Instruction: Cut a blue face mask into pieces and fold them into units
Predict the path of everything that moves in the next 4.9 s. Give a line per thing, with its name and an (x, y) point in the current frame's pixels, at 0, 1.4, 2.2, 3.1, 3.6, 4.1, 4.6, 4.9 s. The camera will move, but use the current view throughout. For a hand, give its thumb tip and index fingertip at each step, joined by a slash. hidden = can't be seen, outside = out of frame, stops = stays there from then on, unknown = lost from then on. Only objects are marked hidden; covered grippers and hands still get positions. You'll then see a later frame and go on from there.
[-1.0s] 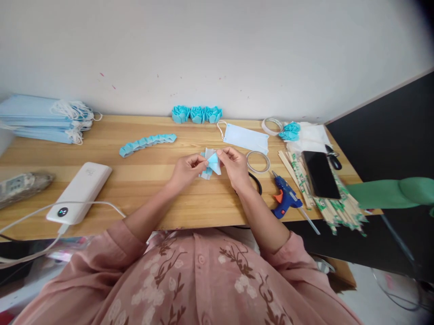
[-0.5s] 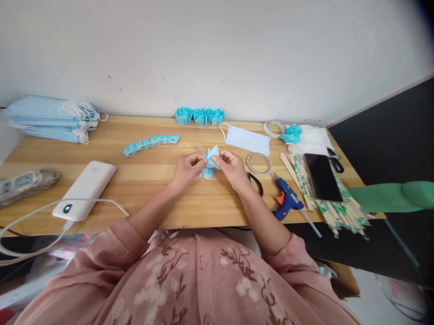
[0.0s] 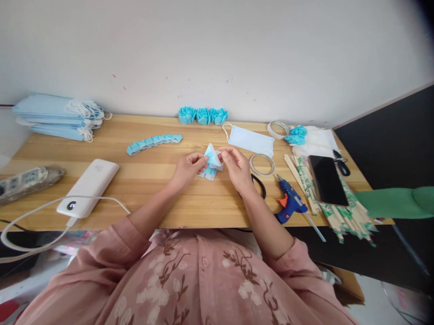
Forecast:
right hand: (221, 154)/(218, 154) (220, 154)/(222, 160) (230, 148)/(225, 154) (213, 161)/(221, 168) (216, 162)/(212, 154) (213, 162)/(211, 162) (212, 161)/(215, 164) (212, 162)/(215, 151)

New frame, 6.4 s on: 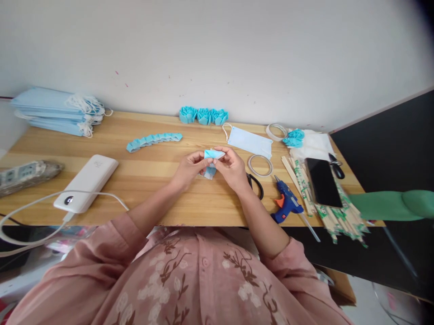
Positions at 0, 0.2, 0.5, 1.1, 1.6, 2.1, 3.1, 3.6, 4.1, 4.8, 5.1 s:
folded blue mask piece: (214, 155) (212, 155) (210, 157) (210, 155) (209, 156) (210, 154) (217, 175) (216, 186) (213, 181) (214, 174) (213, 170)
left hand: (214, 160)/(209, 163) (212, 158)/(206, 164) (213, 159)/(207, 165) (210, 156)/(204, 162) (211, 157)/(208, 161) (213, 158)/(209, 160) (218, 179)/(214, 177) (221, 192)/(215, 192) (219, 185)/(215, 186) (219, 178)/(215, 178) (216, 177)/(214, 177)
right hand: (213, 161)/(214, 150) (212, 161)/(212, 151) (214, 158)/(214, 158) (216, 155)/(215, 156) (213, 157)/(216, 158) (217, 155)/(219, 156) (230, 174)/(221, 170) (221, 186)/(219, 189) (216, 185)/(219, 188) (223, 177)/(223, 179) (224, 175)/(223, 177)

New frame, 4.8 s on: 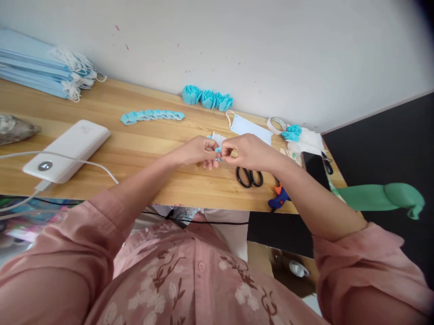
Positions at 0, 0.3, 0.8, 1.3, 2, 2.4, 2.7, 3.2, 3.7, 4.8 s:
folded blue mask piece: (219, 153) (218, 150) (219, 139) (220, 139) (219, 141) (218, 141) (217, 142) (218, 139) (216, 138) (223, 136)
left hand: (225, 158)/(220, 158) (221, 158)/(218, 157) (220, 146)/(215, 149) (217, 142)/(216, 130) (212, 142)/(211, 146) (211, 143)/(211, 147) (212, 143)/(214, 140) (217, 143)/(221, 127) (216, 142)/(220, 125) (227, 142)/(221, 143)
right hand: (228, 157)/(228, 160) (229, 155)/(228, 158) (226, 149)/(223, 132) (222, 142)/(217, 137) (220, 146)/(214, 141) (219, 145)/(213, 138) (219, 145)/(213, 137) (219, 144)/(214, 135) (216, 146)/(214, 131) (220, 144)/(222, 128)

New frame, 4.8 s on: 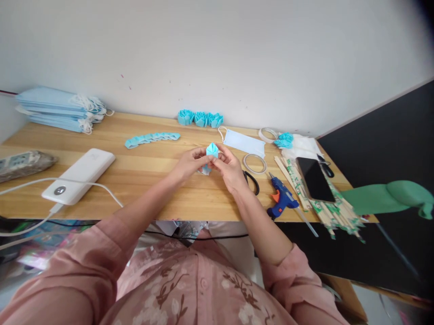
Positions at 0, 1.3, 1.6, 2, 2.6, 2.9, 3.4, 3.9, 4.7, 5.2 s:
folded blue mask piece: (212, 151) (210, 152) (210, 152) (209, 151) (200, 134) (199, 136) (204, 140) stops
left hand: (216, 156)/(212, 157) (214, 157)/(206, 162) (214, 157)/(208, 161) (212, 156)/(206, 161) (203, 138)/(197, 142) (202, 140)/(194, 146) (204, 144)/(196, 149) (202, 142)/(196, 148) (203, 142)/(197, 147) (206, 144)/(197, 150)
right hand: (209, 158)/(212, 144) (214, 154)/(212, 157) (214, 155)/(212, 158) (216, 152)/(214, 158) (224, 116)/(218, 126) (216, 124)/(206, 131) (214, 126)/(208, 137) (205, 138)/(204, 142) stops

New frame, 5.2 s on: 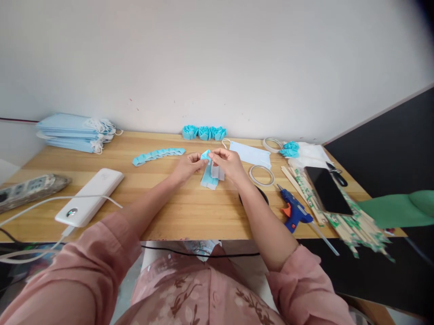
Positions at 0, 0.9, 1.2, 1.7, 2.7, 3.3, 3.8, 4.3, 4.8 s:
small white tape piece: hidden hidden hidden hidden hidden (241, 172) (242, 171) (242, 172) (236, 163)
left hand: (211, 160)/(202, 165) (208, 158)/(201, 163) (208, 158)/(201, 163) (208, 158)/(200, 163) (204, 154)/(198, 160) (209, 160)/(201, 165) stops
right hand: (209, 153)/(209, 157) (213, 147)/(209, 156) (209, 156)/(209, 159) (210, 152)/(210, 158) (223, 151)/(220, 150) (249, 173)/(246, 176) (247, 173)/(244, 175) (248, 172)/(244, 175) (239, 165)/(236, 166)

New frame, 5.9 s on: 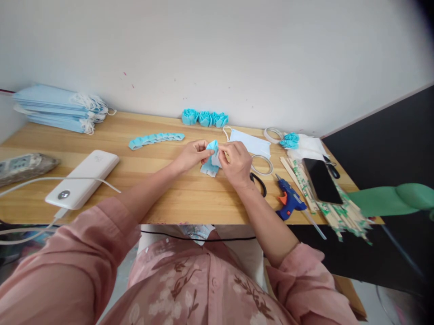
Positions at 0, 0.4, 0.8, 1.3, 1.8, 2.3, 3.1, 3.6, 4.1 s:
right hand: (223, 148)/(218, 152) (222, 148)/(216, 149) (220, 148)/(215, 149) (231, 144)/(223, 137) (216, 153)/(215, 142) (235, 141)/(235, 129) (243, 166)/(243, 167) (245, 162)/(246, 165) (249, 160)/(248, 162)

